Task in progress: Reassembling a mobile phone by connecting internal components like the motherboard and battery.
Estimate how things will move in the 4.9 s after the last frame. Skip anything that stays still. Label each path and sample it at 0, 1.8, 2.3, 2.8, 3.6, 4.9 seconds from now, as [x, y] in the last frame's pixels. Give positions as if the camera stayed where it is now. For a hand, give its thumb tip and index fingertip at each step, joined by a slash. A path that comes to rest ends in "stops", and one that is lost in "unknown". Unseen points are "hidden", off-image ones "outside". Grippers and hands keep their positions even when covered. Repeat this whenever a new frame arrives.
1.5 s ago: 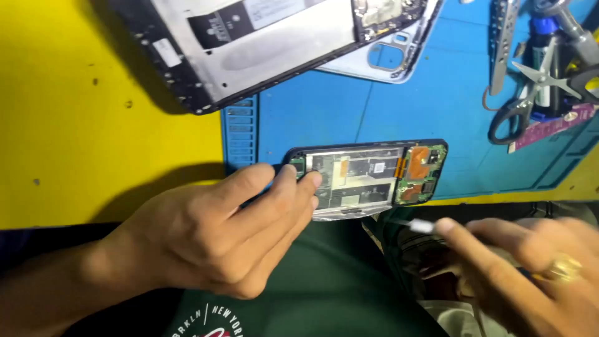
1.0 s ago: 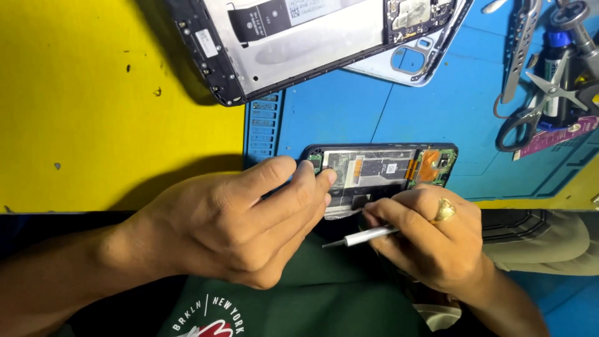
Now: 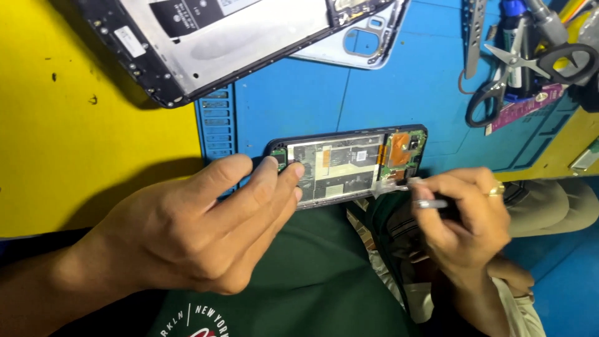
opened phone with exposed green motherboard: [344, 168] hidden hidden outside outside hidden
slim silver precision screwdriver: [431, 204] [589, 67] stops

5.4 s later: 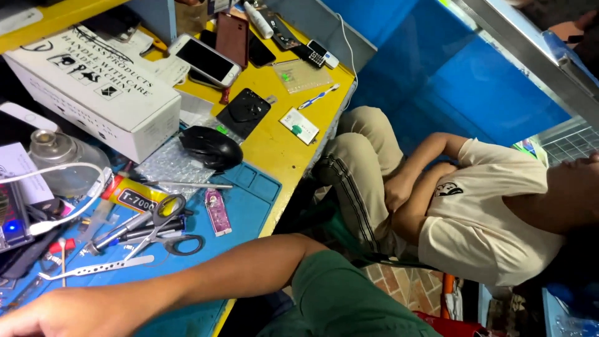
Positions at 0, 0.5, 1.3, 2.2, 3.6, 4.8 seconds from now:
right hand: outside outside outside outside outside [263, 285]/[268, 282]

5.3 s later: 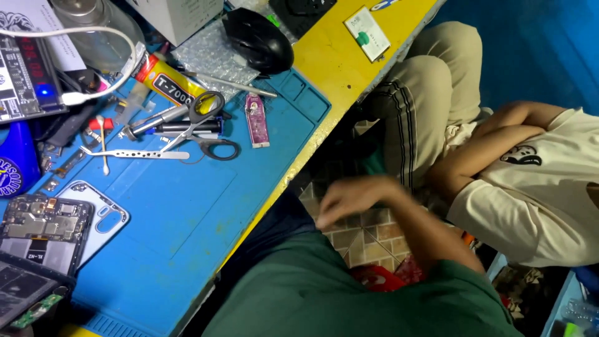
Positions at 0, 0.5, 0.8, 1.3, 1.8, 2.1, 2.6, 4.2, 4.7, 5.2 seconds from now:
opened phone with exposed green motherboard: hidden [97, 250] [178, 270] [188, 258] [192, 248] stops
silver battery with green pull tab: [367, 34] [368, 18] [377, 21] [254, 122] [182, 205] [181, 214] [149, 213] hidden hidden [55, 244]
right hand: [318, 225]/[325, 230] [358, 36]/[382, 17] [369, 19]/[375, 11] [260, 125]/[254, 105] [185, 209]/[178, 182] [187, 220]/[183, 202] [174, 201]/[182, 190] [60, 230]/[22, 229] [88, 223]/[57, 228] [84, 217]/[40, 235]

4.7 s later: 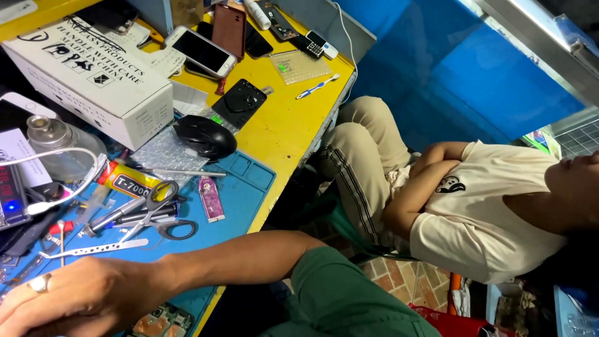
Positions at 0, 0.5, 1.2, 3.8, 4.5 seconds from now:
right hand: [36, 332]/outside [33, 326]/outside outside outside [41, 333]/outside

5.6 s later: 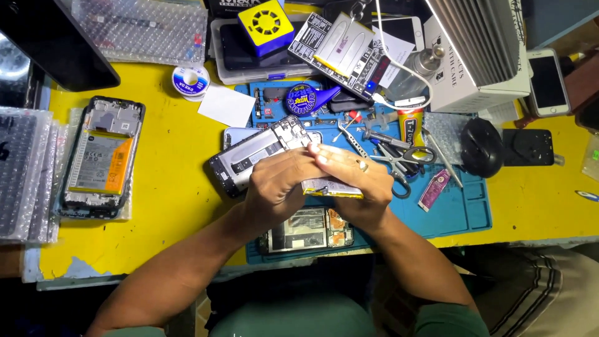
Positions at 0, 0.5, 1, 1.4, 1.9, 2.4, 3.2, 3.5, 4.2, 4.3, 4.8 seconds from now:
opened phone with exposed green motherboard: [305, 230] [305, 230] [305, 230] [309, 231] [301, 231] [304, 237] [348, 171] [347, 171] [340, 168] [339, 169] [342, 176]
silver battery with green pull tab: [331, 185] [329, 190] [331, 224] [397, 239] [400, 234] [402, 235] [345, 191] [342, 187] [337, 183] [337, 183] [337, 188]
left hand: [318, 171]/[330, 176] [313, 171]/[328, 169] [339, 209]/[350, 210] [307, 246]/[310, 196] [305, 256]/[311, 203] [319, 223]/[312, 223] [335, 179]/[343, 159] [332, 177]/[339, 157] [326, 182]/[337, 161] [326, 181]/[337, 163] [328, 189]/[334, 171]
right hand: [315, 171]/[312, 161] [309, 179]/[311, 163] [348, 217]/[334, 171] [402, 251]/[397, 219] [416, 237]/[410, 223] [417, 240]/[419, 236] [361, 194]/[367, 172] [357, 190]/[363, 169] [353, 186]/[362, 182] [360, 182]/[372, 182] [352, 195]/[358, 183]

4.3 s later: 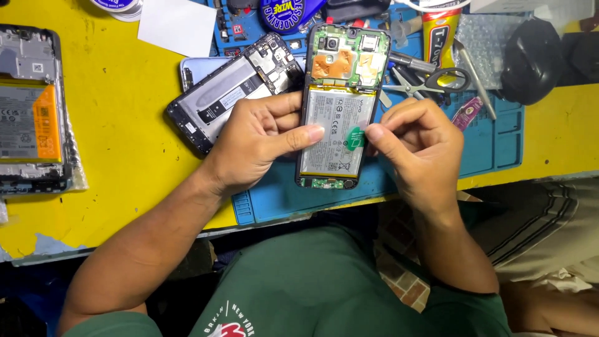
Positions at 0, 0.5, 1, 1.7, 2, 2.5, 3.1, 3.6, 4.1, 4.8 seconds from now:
opened phone with exposed green motherboard: [339, 107] [343, 113] [342, 130] [344, 127] [343, 128] [345, 127] [325, 137] [320, 140] [320, 141] [319, 134]
silver battery with green pull tab: [335, 133] [335, 140] [331, 156] [331, 155] [332, 155] [332, 154] [321, 165] [317, 168] [318, 169] [324, 167]
left hand: [320, 133]/[335, 104] [322, 144]/[330, 117] [329, 145]/[306, 156] [329, 154]/[330, 142] [327, 156]/[333, 141] [328, 152]/[327, 145] [319, 141]/[333, 129] [317, 137]/[310, 156] [322, 141]/[332, 130] [312, 151]/[322, 146]
right hand: [366, 129]/[383, 128] [355, 146]/[363, 129] [364, 143]/[359, 115] [348, 148]/[356, 128] [345, 150]/[355, 133] [346, 147]/[355, 134] [340, 145]/[344, 131] [338, 143]/[339, 120] [337, 145]/[342, 129] [347, 121]/[335, 98]

